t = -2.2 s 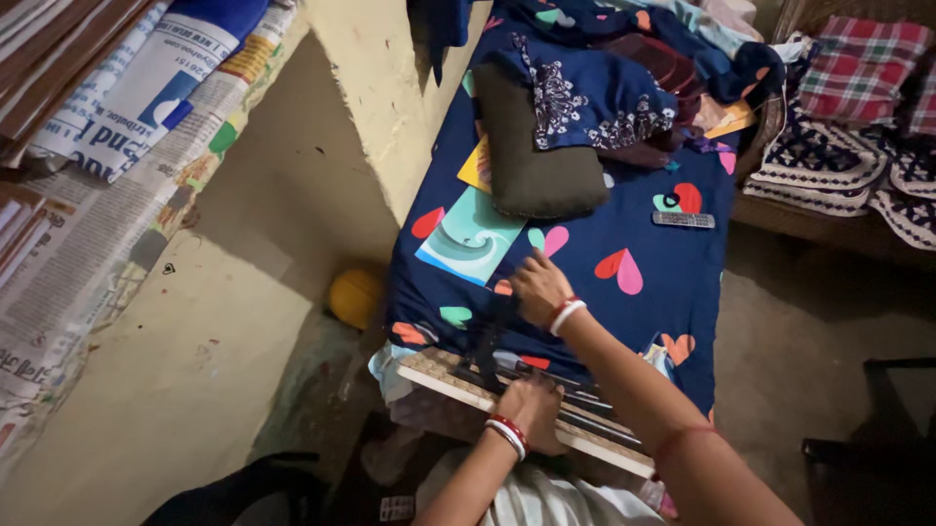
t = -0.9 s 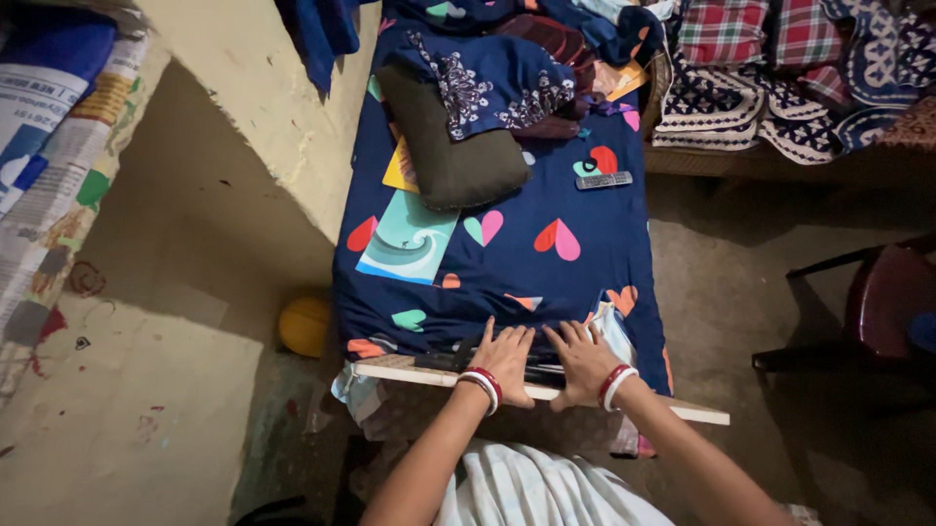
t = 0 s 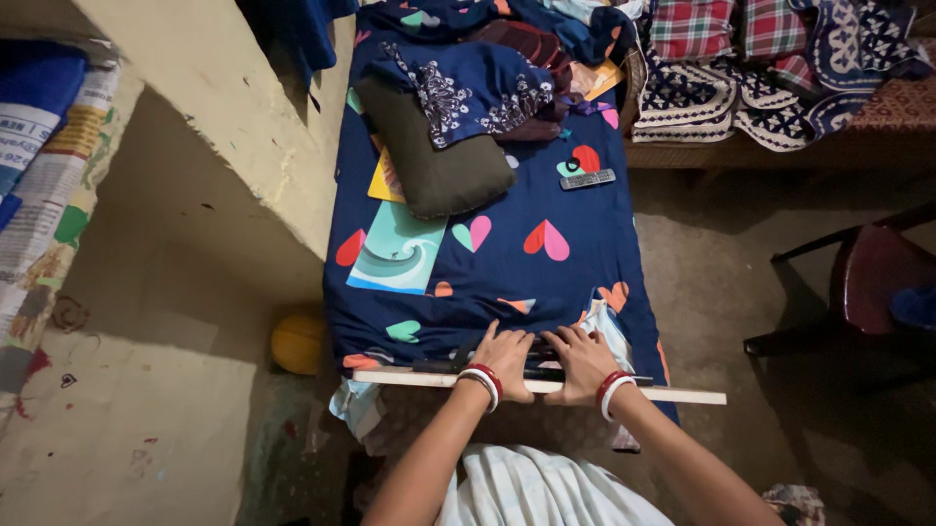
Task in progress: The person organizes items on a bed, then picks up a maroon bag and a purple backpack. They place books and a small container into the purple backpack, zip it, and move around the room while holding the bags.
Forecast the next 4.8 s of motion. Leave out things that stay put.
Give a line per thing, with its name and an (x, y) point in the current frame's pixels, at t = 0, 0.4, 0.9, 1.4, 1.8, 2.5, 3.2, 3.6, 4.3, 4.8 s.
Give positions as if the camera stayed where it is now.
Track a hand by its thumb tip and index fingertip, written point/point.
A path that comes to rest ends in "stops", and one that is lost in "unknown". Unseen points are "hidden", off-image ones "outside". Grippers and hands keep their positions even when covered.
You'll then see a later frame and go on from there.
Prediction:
folding lap table with woven-pattern top: (538, 383) (537, 382) (541, 379) (523, 344) (431, 313) (627, 305) (617, 304) (588, 332) (286, 474) outside
left hand: (527, 398)/(528, 334) (530, 394)/(534, 337) (404, 384)/(414, 371) (425, 320)/(440, 315) (534, 310)/(531, 308) (584, 262)/(593, 251) (553, 285)/(564, 278) (532, 368)/(536, 355) outside outside
right hand: (548, 400)/(546, 329) (542, 398)/(544, 331) (524, 392)/(519, 373) (535, 354)/(542, 333) (548, 339)/(555, 321) (601, 286)/(629, 252) (689, 309)/(709, 276) (685, 304)/(687, 291) (342, 367)/(311, 361) (195, 437)/(168, 439)

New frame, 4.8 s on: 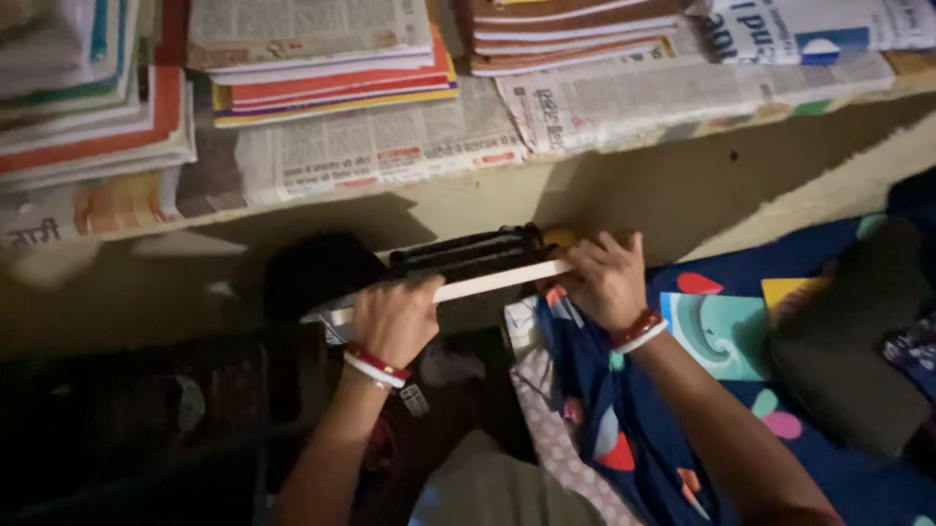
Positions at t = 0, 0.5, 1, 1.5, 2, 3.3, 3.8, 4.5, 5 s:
folding lap table with woven-pattern top: (483, 278) (472, 262) hidden hidden hidden (478, 226) stops
teal notebook with wave cover: (720, 336) (720, 336) (720, 336) (720, 336) (720, 336) (720, 336) (720, 336) (720, 336) (741, 368)
left hand: (426, 298)/(437, 282) (432, 264)/(433, 255) (433, 253)/(435, 237) (431, 258)/(430, 239) (438, 260)/(434, 238) (674, 445)/(700, 416) (745, 431)/(770, 408) (756, 393)/(773, 381) (758, 384)/(775, 372)
right hand: (564, 277)/(566, 262) (513, 242)/(511, 226) (511, 220)/(513, 205) (513, 215)/(513, 198) (516, 215)/(515, 196) (725, 487)/(742, 453) (754, 481)/(758, 465) (695, 419)/(698, 420) (719, 395)/(720, 394)

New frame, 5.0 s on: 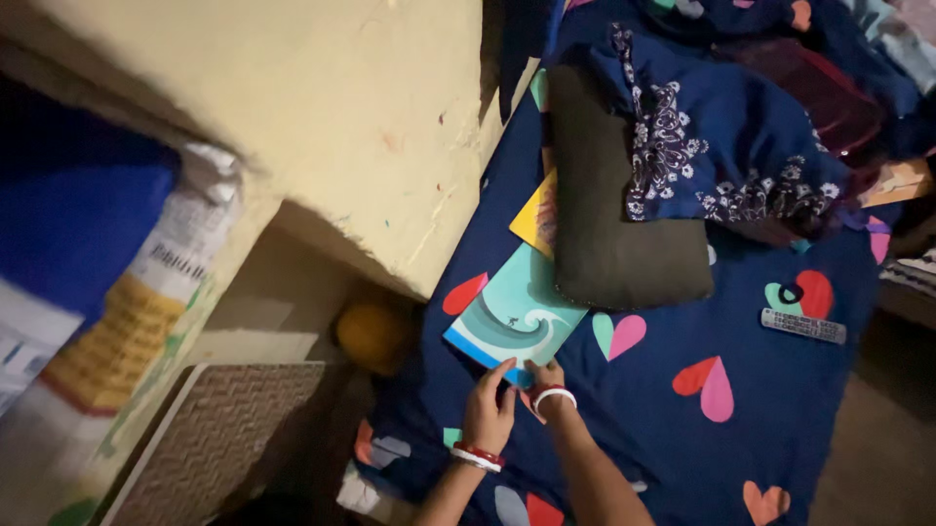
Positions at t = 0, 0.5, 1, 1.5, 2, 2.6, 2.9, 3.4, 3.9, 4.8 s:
teal notebook with wave cover: (518, 314) (549, 403) (517, 472) outside outside hidden hidden hidden hidden hidden
left hand: (510, 387)/(512, 359) (479, 454)/(472, 421) outside outside outside unknown
right hand: (526, 355)/(529, 348) (580, 448)/(575, 429) outside outside outside unknown

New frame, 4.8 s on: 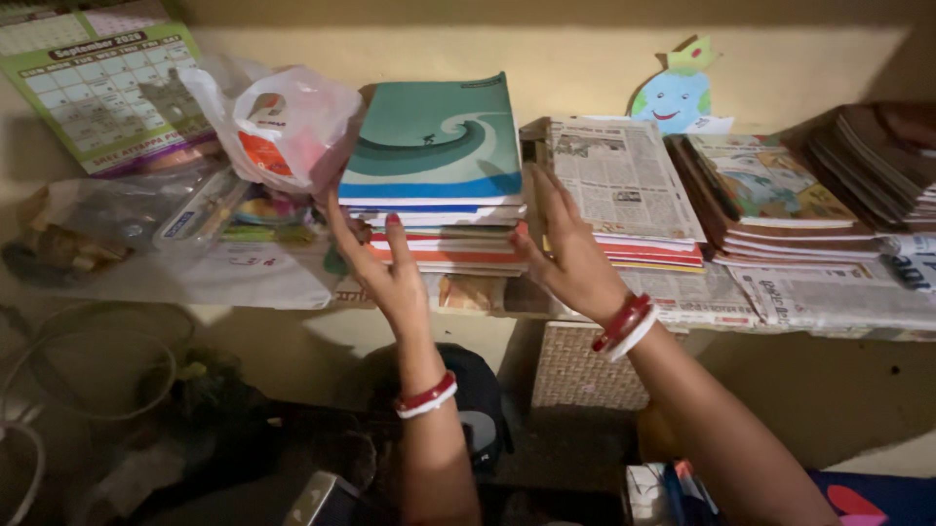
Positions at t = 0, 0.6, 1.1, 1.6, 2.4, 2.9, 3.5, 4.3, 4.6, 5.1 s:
left hand: (393, 220)/(332, 194) (610, 362)/(581, 315) outside outside outside unknown
right hand: (515, 236)/(539, 168) (739, 396)/(761, 338) outside outside outside unknown

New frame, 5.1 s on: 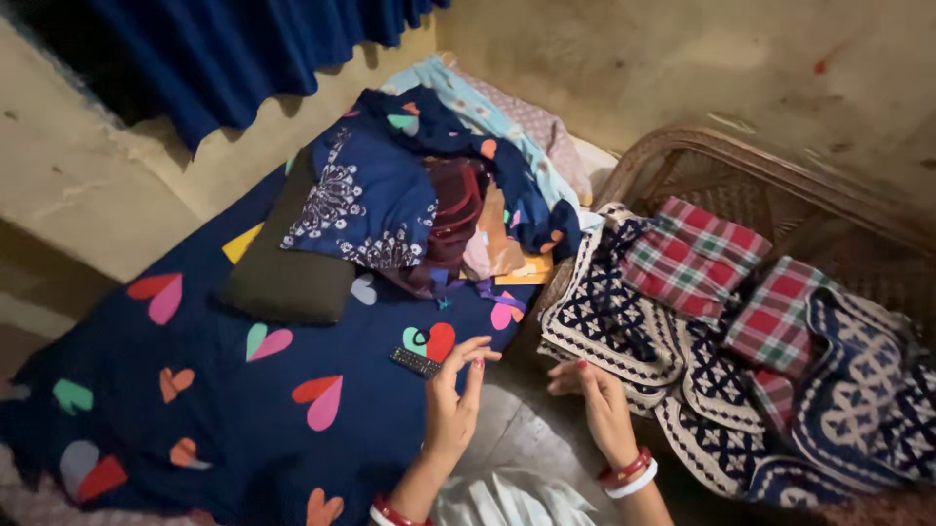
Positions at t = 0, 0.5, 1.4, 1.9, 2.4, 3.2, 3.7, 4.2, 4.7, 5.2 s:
blue cloth with white floral print: (363, 200) (363, 200) (375, 194) (356, 162) (352, 170) stops
maroon bag with red trim: (455, 209) (455, 209) (463, 205) (452, 221) (478, 217) (492, 265) (493, 260) (490, 285) stops
left hand: (477, 359)/(486, 346) (454, 285)/(460, 276) (446, 237)/(427, 231) (360, 197)/(323, 194) (432, 204)/(413, 187) (471, 205)/(468, 204) (512, 220)/(496, 191) (490, 236)/(488, 215) (498, 238)/(497, 217) (499, 243)/(498, 222)
right hand: (587, 362)/(558, 374) (560, 275)/(538, 294) (472, 232)/(472, 244) (475, 230)/(475, 237) (512, 209)/(506, 201) (506, 274)/(505, 265) (486, 271)/(498, 254) (522, 278)/(521, 264) (518, 272)/(525, 264) (519, 274)/(520, 279)

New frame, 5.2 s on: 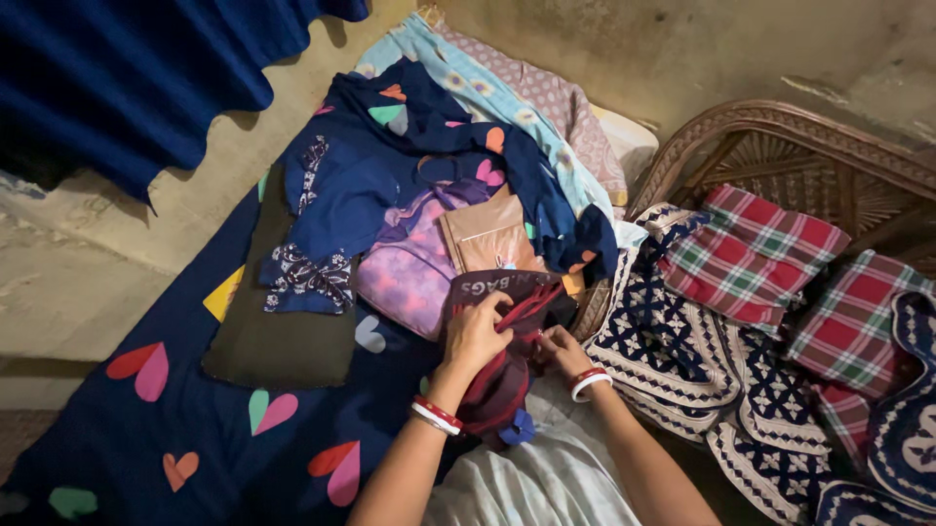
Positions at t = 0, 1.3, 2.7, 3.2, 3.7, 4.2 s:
left hand: (511, 331)/(509, 303) (497, 303)/(517, 289) (497, 288)/(500, 267) (436, 288)/(445, 257) (504, 276)/(514, 252) (490, 271)/(507, 253)
right hand: (539, 335)/(540, 338) (496, 378)/(514, 345) (521, 403)/(519, 386) (561, 437)/(556, 419) (486, 349)/(488, 327) (471, 319)/(472, 301)

